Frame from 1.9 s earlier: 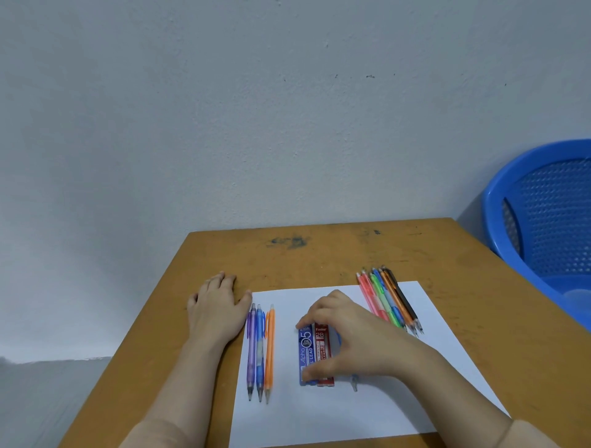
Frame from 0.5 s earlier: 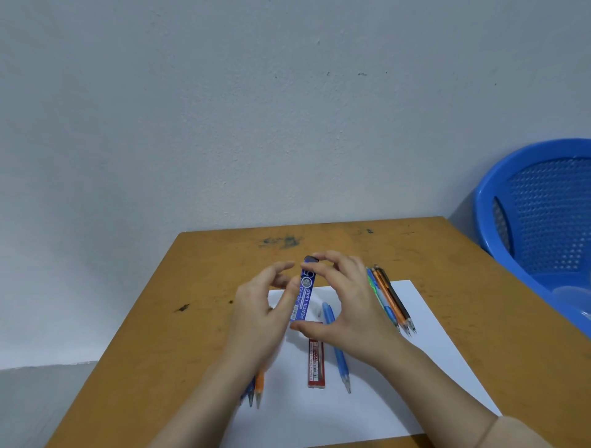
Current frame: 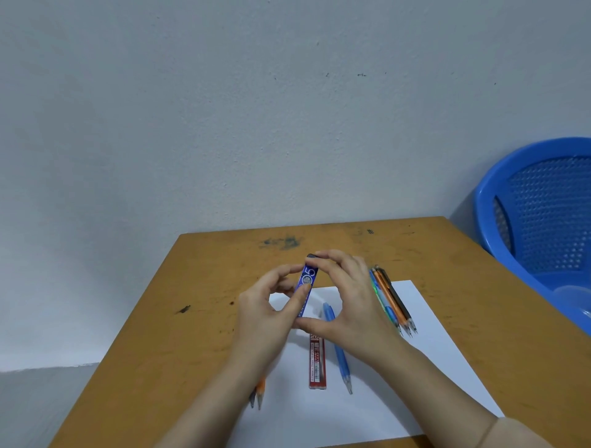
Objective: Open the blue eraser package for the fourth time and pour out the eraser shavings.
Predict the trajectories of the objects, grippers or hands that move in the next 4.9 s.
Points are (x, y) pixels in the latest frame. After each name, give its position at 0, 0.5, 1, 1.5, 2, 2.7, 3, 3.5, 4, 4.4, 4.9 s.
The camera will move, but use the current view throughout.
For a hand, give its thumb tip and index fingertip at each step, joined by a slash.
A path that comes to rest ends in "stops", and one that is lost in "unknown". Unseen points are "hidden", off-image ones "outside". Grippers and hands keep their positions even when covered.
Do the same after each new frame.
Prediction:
blue pencil lead case: (306, 285) (295, 277) (297, 283) (299, 285) (297, 286) (300, 281) (330, 266) (337, 270) stops
left hand: (307, 286)/(308, 269) (295, 275)/(299, 267) (295, 278)/(302, 272) (298, 282)/(305, 275) (297, 281)/(303, 276) (298, 279)/(303, 272) (291, 269)/(296, 265) (270, 258)/(299, 263) (267, 258)/(300, 268) (265, 258)/(298, 269) (264, 260)/(296, 272)
right hand: (289, 317)/(301, 259) (329, 270)/(322, 247) (328, 276)/(321, 261) (334, 274)/(321, 261) (336, 269)/(323, 261) (311, 283)/(313, 262) (328, 266)/(332, 251) (326, 274)/(318, 256) (338, 275)/(314, 253) (339, 279)/(315, 244) (344, 277)/(315, 255)

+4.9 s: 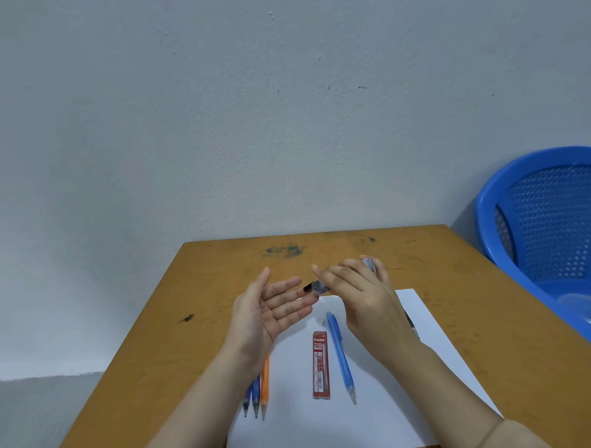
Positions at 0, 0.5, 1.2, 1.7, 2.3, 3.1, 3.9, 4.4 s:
blue pencil lead case: (341, 278) (341, 279) (347, 274) (346, 274) (348, 273) (352, 276) (348, 290) (346, 287)
thin pencil lead: hidden hidden (301, 286) (306, 288) (302, 285) (287, 279) (286, 278) (282, 274)
left hand: (268, 269)/(300, 281) (269, 270)/(300, 279) (300, 289)/(299, 277) (301, 293)/(307, 285) (291, 290)/(297, 285) (278, 284)/(284, 278) (278, 284)/(282, 279) (274, 280)/(277, 274)
right hand: (347, 286)/(319, 264) (342, 287)/(317, 275) (353, 283)/(322, 267) (351, 284)/(321, 267) (352, 276)/(329, 263) (342, 277)/(340, 244) (338, 280)/(334, 259) (337, 278)/(339, 253)

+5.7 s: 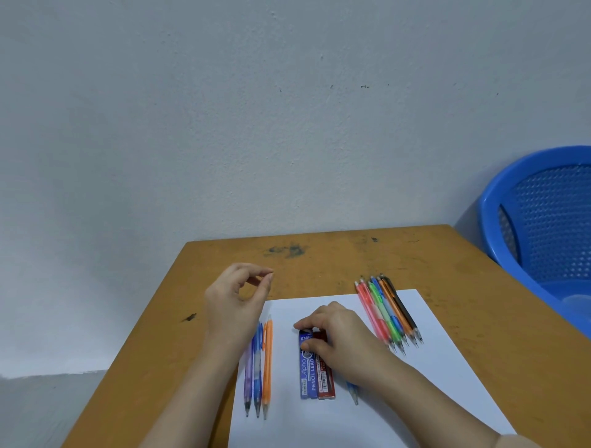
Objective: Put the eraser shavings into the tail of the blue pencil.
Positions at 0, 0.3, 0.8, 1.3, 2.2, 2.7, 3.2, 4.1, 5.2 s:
light blue mechanical pencil: (349, 380) (349, 380) (343, 357) (357, 350) (363, 283) (362, 283) (362, 285) (365, 284) (358, 290)
thin pencil lead: (278, 271) (278, 271) (279, 271) (280, 273) (282, 274) (286, 277) (290, 278) (296, 280) hidden
left hand: (271, 278)/(274, 272) (270, 278)/(274, 273) (272, 279)/(274, 273) (273, 280)/(275, 275) (273, 277)/(277, 272) (274, 280)/(279, 273) (275, 282)/(281, 276) (277, 284)/(283, 278) (300, 291)/(302, 274)
right hand: (298, 329)/(288, 310) (301, 320)/(291, 303) (326, 316)/(328, 294) (330, 320)/(328, 302) (353, 283)/(329, 260) (353, 283)/(328, 266) (349, 285)/(324, 271) (350, 286)/(324, 273) (337, 291)/(317, 278)

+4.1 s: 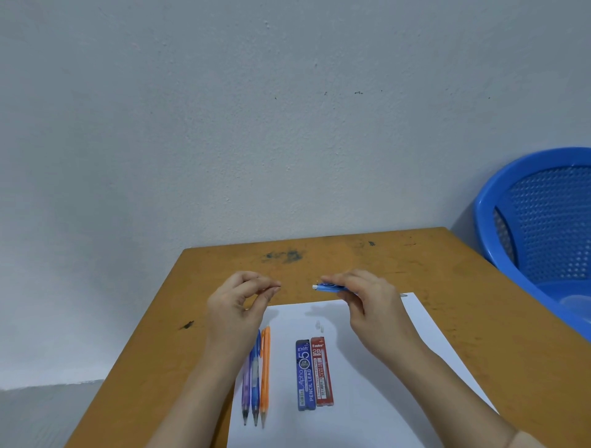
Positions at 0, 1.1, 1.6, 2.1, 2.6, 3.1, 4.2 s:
light blue mechanical pencil: (356, 291) (348, 297) (352, 294) (353, 291) (343, 290) (324, 293) (289, 279)
left hand: (274, 290)/(280, 284) (297, 297)/(299, 280) (300, 301)/(307, 274) (302, 300)/(308, 270) (314, 298)/(315, 281) (318, 308)/(321, 295) (284, 293)/(286, 277)
right hand: (346, 291)/(321, 278) (333, 296)/(314, 283) (340, 291)/(320, 272) (337, 285)/(319, 266) (334, 279)/(344, 248) (337, 279)/(351, 257) (320, 316)/(317, 314)

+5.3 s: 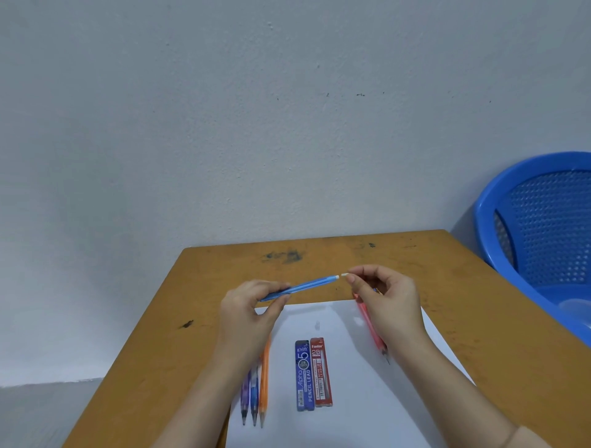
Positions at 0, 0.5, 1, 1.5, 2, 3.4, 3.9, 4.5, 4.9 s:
small white pencil eraser: (344, 274) (342, 275) (342, 279) (338, 274) (336, 277) (329, 272) (333, 274) hidden hidden
small clear pencil cap: (318, 325) (318, 325) (318, 325) (318, 325) (318, 325) (315, 322) (343, 281) stops
left hand: (288, 297)/(292, 283) (288, 296)/(292, 282) (288, 293)/(290, 280) (285, 291)/(288, 280) (284, 293)/(286, 282) (281, 292)/(280, 281) (285, 291)/(285, 281) (288, 294)/(290, 285) (290, 296)/(292, 285)
right hand: (346, 274)/(346, 272) (343, 276)/(343, 274) (345, 280)/(341, 281) (343, 282)/(342, 274) (344, 280)/(334, 276) (319, 314)/(309, 310) (342, 280)/(344, 270) stops

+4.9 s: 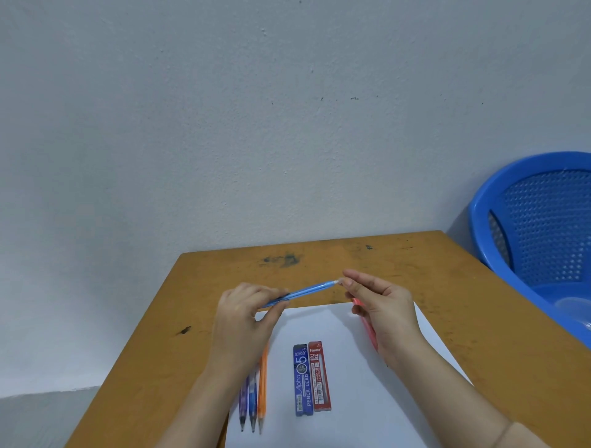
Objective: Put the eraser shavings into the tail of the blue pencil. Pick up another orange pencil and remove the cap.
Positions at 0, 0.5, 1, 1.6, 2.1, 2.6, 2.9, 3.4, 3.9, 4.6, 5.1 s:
light blue mechanical pencil: (295, 295) (297, 295) (300, 295) (336, 295) (355, 297) (357, 296) (358, 297) (358, 297) (352, 286) (369, 314) (364, 326)
small clear pencil cap: (338, 282) (339, 284) (351, 275) (366, 265) (394, 271) (397, 274) (399, 275) (398, 277) (390, 264) (363, 269) (346, 288)
left hand: (287, 300)/(289, 289) (288, 300)/(289, 292) (287, 300)/(289, 289) (318, 317)/(323, 308) (301, 293)/(327, 324) (292, 290)/(326, 325) (292, 291)/(325, 326) (293, 291)/(325, 325) (287, 286)/(319, 317) (240, 303)/(238, 296) (238, 305)/(231, 294)
right hand: (341, 281)/(342, 271) (341, 281)/(342, 274) (337, 282)/(334, 280) (357, 266)/(344, 261) (391, 260)/(382, 279) (393, 264)/(387, 281) (394, 265)/(388, 280) (393, 267)/(388, 280) (368, 265)/(360, 254) (357, 281)/(364, 264) (346, 296)/(345, 274)

